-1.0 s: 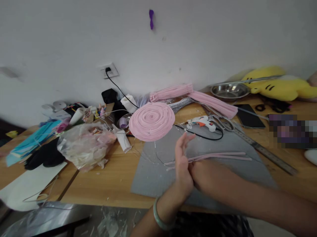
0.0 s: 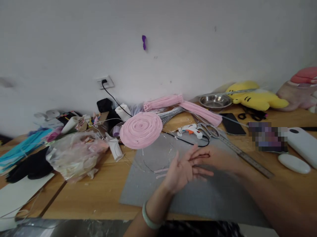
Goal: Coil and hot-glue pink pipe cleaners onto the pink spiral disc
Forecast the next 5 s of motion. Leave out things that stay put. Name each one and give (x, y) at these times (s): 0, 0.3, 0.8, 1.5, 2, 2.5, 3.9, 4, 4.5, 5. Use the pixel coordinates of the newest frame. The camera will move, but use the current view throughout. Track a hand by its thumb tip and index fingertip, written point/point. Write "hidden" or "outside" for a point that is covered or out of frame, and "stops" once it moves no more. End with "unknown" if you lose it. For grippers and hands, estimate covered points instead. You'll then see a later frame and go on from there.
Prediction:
pink spiral disc on wire frame: (141, 129) (141, 129) (141, 129) (141, 129) (129, 117) (138, 120) (145, 125) (144, 126) (146, 122) (145, 123)
white hot glue gun: (191, 130) (191, 130) (191, 130) (187, 125) (171, 115) stops
left hand: (181, 148)/(199, 143) (205, 165)/(208, 174) (206, 188)/(213, 172) (139, 156)/(150, 169) (133, 155)/(147, 158) (151, 166)/(152, 175) (159, 165)/(158, 166) (159, 167)/(158, 166) (153, 179)/(154, 160) unknown
right hand: (193, 158)/(190, 160) (236, 117)/(222, 121) (202, 147)/(197, 151) (186, 129)/(187, 133) (160, 136)/(160, 147) (156, 139)/(151, 140) (156, 130)/(155, 134) (156, 131)/(156, 135) (158, 134)/(157, 137) (160, 117)/(158, 120)

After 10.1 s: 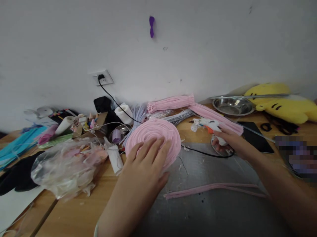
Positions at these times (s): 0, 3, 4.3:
pink spiral disc on wire frame: (153, 141) (148, 143) (145, 146)
white hot glue gun: (211, 127) hidden (235, 176)
left hand: (164, 168)/(173, 143) (154, 167)/(164, 153) (152, 173)/(160, 158)

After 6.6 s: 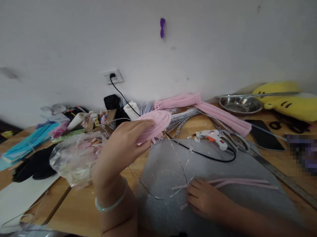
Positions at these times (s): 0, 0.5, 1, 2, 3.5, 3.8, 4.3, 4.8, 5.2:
pink spiral disc on wire frame: (153, 125) (155, 125) (157, 127) (159, 130) (160, 130) (160, 131) (159, 131) (160, 135) (159, 140)
pink pipe cleaner: (220, 180) (232, 144) (182, 138) (181, 138) (184, 142) (185, 141) (189, 135) stops
left hand: (148, 136)/(154, 125) (161, 143)/(158, 127) (159, 142)/(163, 133) (170, 147)/(166, 137) (167, 146)/(167, 140) (167, 147)/(168, 141) (165, 146)/(167, 142) (169, 153)/(171, 149) (169, 164)/(172, 158)
right hand: (191, 202)/(190, 204) (206, 159)/(197, 158) (189, 135)/(188, 142) (185, 138)/(186, 140) (194, 143)/(189, 146) (193, 141)/(189, 143) (192, 136)/(192, 137) (194, 133)/(189, 138) (189, 128)/(188, 119)

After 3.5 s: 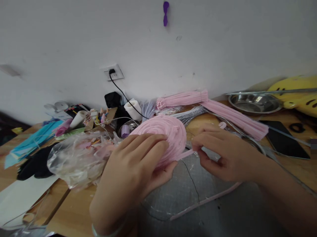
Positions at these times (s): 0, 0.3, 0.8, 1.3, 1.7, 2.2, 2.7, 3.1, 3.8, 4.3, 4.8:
pink spiral disc on wire frame: (160, 137) (160, 138) (160, 137) (161, 142) (160, 147) (161, 146) stops
pink pipe cleaner: (190, 153) (191, 151) (196, 143) (200, 143) (198, 140) (188, 123) (193, 125) (193, 127) (209, 128) (195, 126) (188, 127)
left hand: (169, 157)/(169, 149) (169, 158)/(170, 151) (166, 156)/(170, 151) (171, 165)/(174, 159) (171, 177)/(175, 171) unknown
right hand: (202, 153)/(196, 156) (201, 150)/(196, 152) (199, 143)/(199, 143) (202, 141)/(196, 145) (196, 133)/(194, 121) (186, 126)/(182, 122) (189, 122)/(190, 132) (189, 120)/(194, 131) (201, 117)/(212, 132) (192, 120)/(199, 132) (186, 126)/(192, 136)

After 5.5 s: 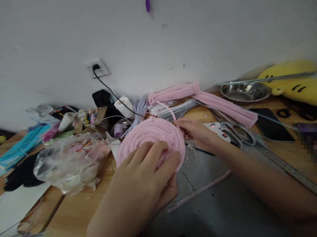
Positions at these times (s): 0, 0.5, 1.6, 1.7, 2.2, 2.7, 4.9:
pink pipe cleaner: (175, 120) (174, 120) (177, 115) (177, 115) (176, 119) (176, 119) (167, 121)
left hand: (169, 169)/(178, 161) (167, 172)/(178, 163) (150, 175)/(166, 166) (144, 174)/(159, 166) (137, 178)/(155, 167) (134, 182)/(169, 164) unknown
right hand: (172, 121)/(179, 130) (171, 121)/(179, 131) (176, 118)/(180, 128) (174, 121)/(179, 129) (172, 130)/(176, 133) (173, 130)/(176, 131) (168, 130)/(172, 127)

